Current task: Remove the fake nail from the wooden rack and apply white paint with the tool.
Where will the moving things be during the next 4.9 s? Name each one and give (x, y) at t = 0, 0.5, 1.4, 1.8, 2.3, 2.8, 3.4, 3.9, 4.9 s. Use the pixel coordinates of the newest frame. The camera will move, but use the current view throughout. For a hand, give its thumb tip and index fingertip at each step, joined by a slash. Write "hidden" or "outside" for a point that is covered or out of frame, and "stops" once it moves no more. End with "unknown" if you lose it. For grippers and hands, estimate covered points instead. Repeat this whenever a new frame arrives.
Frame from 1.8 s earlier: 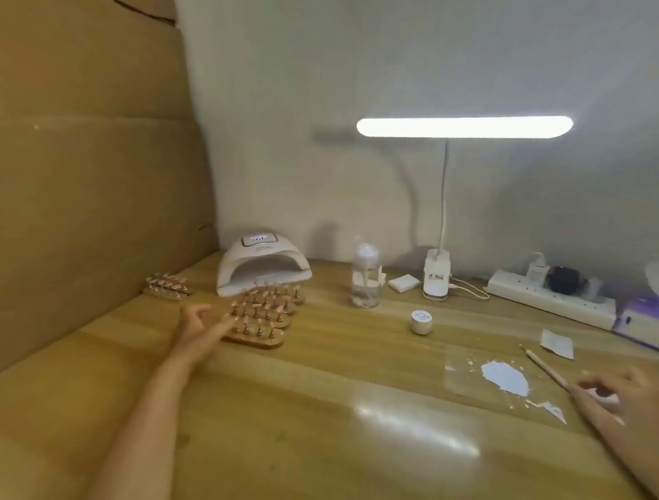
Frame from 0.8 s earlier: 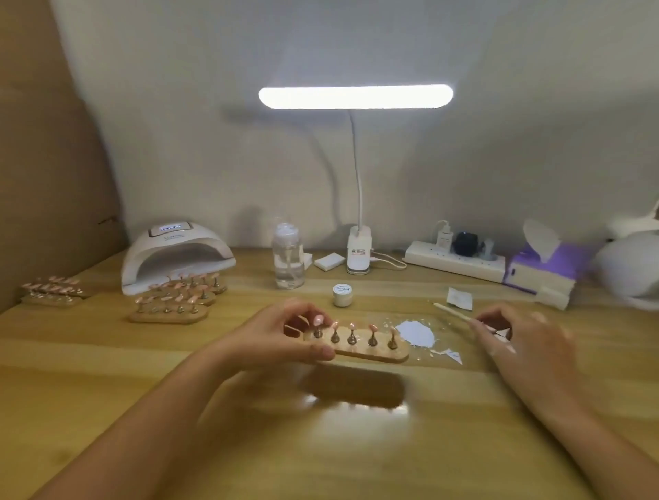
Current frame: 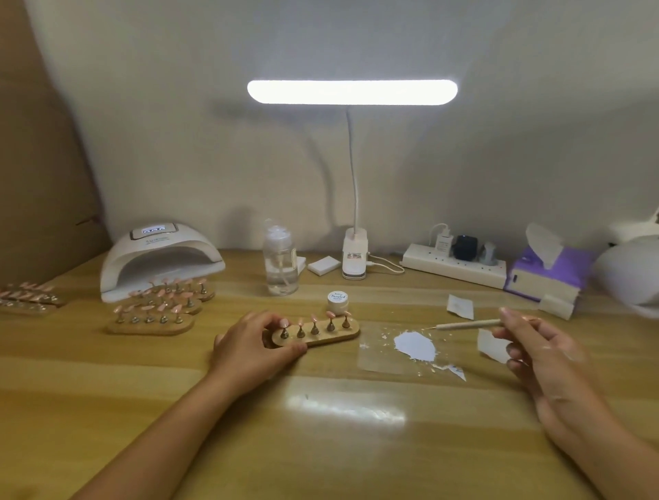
white dotting tool: (484, 324) (507, 335) (488, 323) (488, 324) (501, 325) (450, 341) (484, 330) (485, 317) (451, 344)
pink fake nail on metal stand: (284, 328) (286, 324) (404, 358) (401, 357) (395, 344) (393, 348) stops
left hand: (308, 342)/(289, 325) (291, 329)/(291, 329) (399, 364)/(404, 361) (400, 360)/(401, 359) (398, 348)/(398, 349) (395, 351)/(397, 352) (391, 354)/(392, 351) stops
right hand: (500, 310)/(498, 318) (532, 299)/(520, 324) (468, 309)/(478, 325) (467, 316)/(476, 329) (478, 293)/(466, 306) (428, 315)/(429, 320) (448, 296)/(457, 314) (471, 289)/(471, 300) (407, 336)/(418, 342)

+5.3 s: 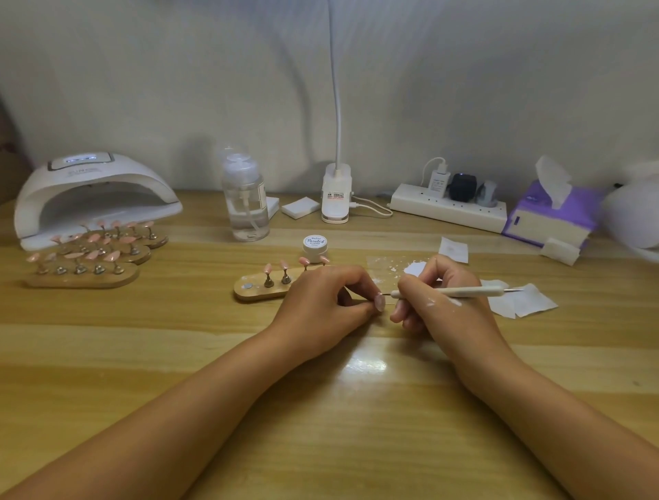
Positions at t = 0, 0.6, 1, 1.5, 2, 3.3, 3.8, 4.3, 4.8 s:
white dotting tool: (451, 293) (486, 283) (475, 276) (494, 269) (456, 294) (448, 297) (489, 275) (473, 279) (465, 289)
right hand: (396, 284)/(407, 291) (438, 236)/(446, 253) (446, 265)/(457, 277) (469, 234)/(473, 253) (406, 279)/(419, 290) (401, 286)/(412, 293) (451, 249)/(459, 269) (437, 256)/(457, 279) (416, 249)/(417, 266)

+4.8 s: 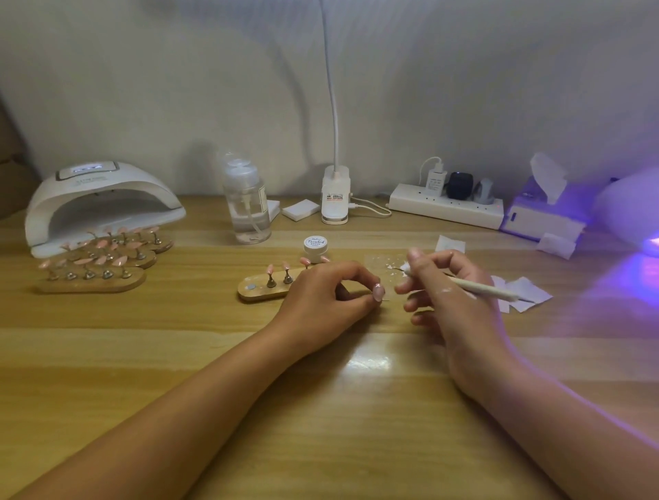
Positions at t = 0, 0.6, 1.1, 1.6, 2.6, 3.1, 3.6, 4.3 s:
white dotting tool: (460, 283) (449, 290) (448, 290) (448, 290) (448, 291) (465, 288) (465, 271) (447, 292)
right hand: (412, 247)/(413, 263) (396, 280)/(414, 293) (393, 284)/(410, 294) (392, 284)/(411, 294) (393, 285)/(412, 295) (408, 258)/(421, 275) (435, 255)/(445, 271) (395, 285)/(415, 296)

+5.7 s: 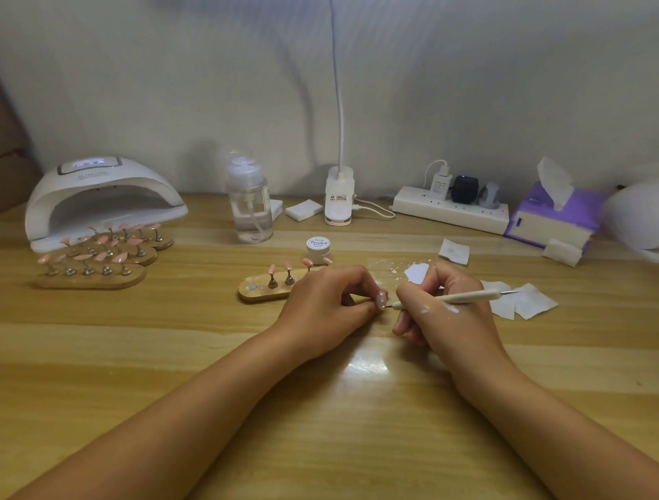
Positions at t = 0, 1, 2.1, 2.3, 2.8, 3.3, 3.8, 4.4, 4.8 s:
white dotting tool: (450, 299) (481, 279) (451, 296) (450, 296) (449, 296) (449, 296) (462, 293) (456, 295) (451, 299)
right hand: (398, 295)/(417, 303) (451, 266)/(462, 274) (401, 291)/(423, 301) (399, 293)/(420, 303) (397, 293)/(420, 303) (400, 293)/(418, 302) (403, 254)/(419, 270) (404, 278)/(417, 286) (396, 292)/(420, 303)

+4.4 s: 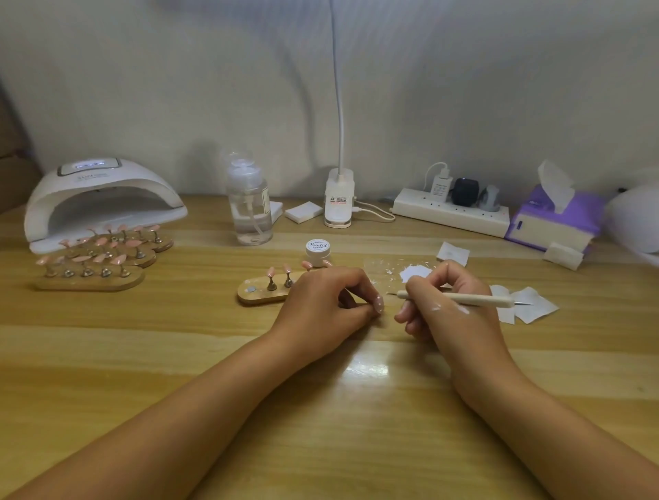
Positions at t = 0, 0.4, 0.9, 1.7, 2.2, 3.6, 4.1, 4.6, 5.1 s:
right hand: (404, 281)/(417, 290) (396, 295)/(419, 306) (395, 297)/(419, 309) (400, 292)/(424, 306) (400, 294)/(421, 304) (404, 297)/(417, 303) (398, 292)/(417, 303) (401, 293)/(421, 304) (403, 292)/(423, 303)

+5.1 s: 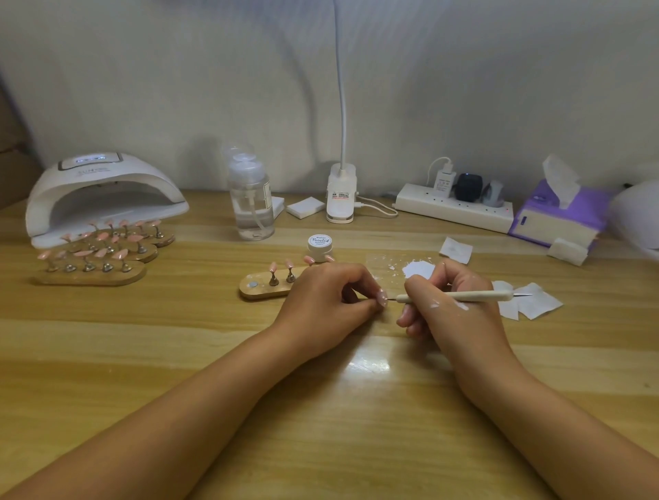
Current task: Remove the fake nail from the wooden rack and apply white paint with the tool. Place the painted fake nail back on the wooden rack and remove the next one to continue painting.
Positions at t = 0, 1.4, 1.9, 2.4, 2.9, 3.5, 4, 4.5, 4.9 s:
oval wooden nail rack: (288, 282) (288, 282) (288, 282) (290, 282) (275, 273) stops
white dotting tool: (457, 297) (494, 292) (486, 291) (484, 293) (482, 292) (476, 293) (488, 280) (461, 284) (462, 283)
pink fake nail on metal stand: (382, 297) (381, 277) (253, 263) (255, 275) (241, 265) stops
pink fake nail on metal stand: (273, 274) (273, 274) (273, 274) (273, 274) (258, 265) (258, 268) (386, 278) (395, 288) (393, 289)
left hand: (381, 301)/(387, 301) (383, 282)/(387, 283) (258, 274)/(255, 267) (266, 296)/(258, 274) (259, 270)/(255, 254) (261, 271)/(260, 265) (388, 284)/(390, 283) (395, 293)/(396, 292) (393, 292)/(394, 292)
right hand: (406, 287)/(427, 299) (444, 264)/(453, 278) (436, 266)/(443, 278) (433, 265)/(442, 281) (430, 265)/(436, 280) (429, 265)/(437, 284) (445, 241)/(452, 250) (434, 270)/(445, 281) (437, 264)/(450, 278)

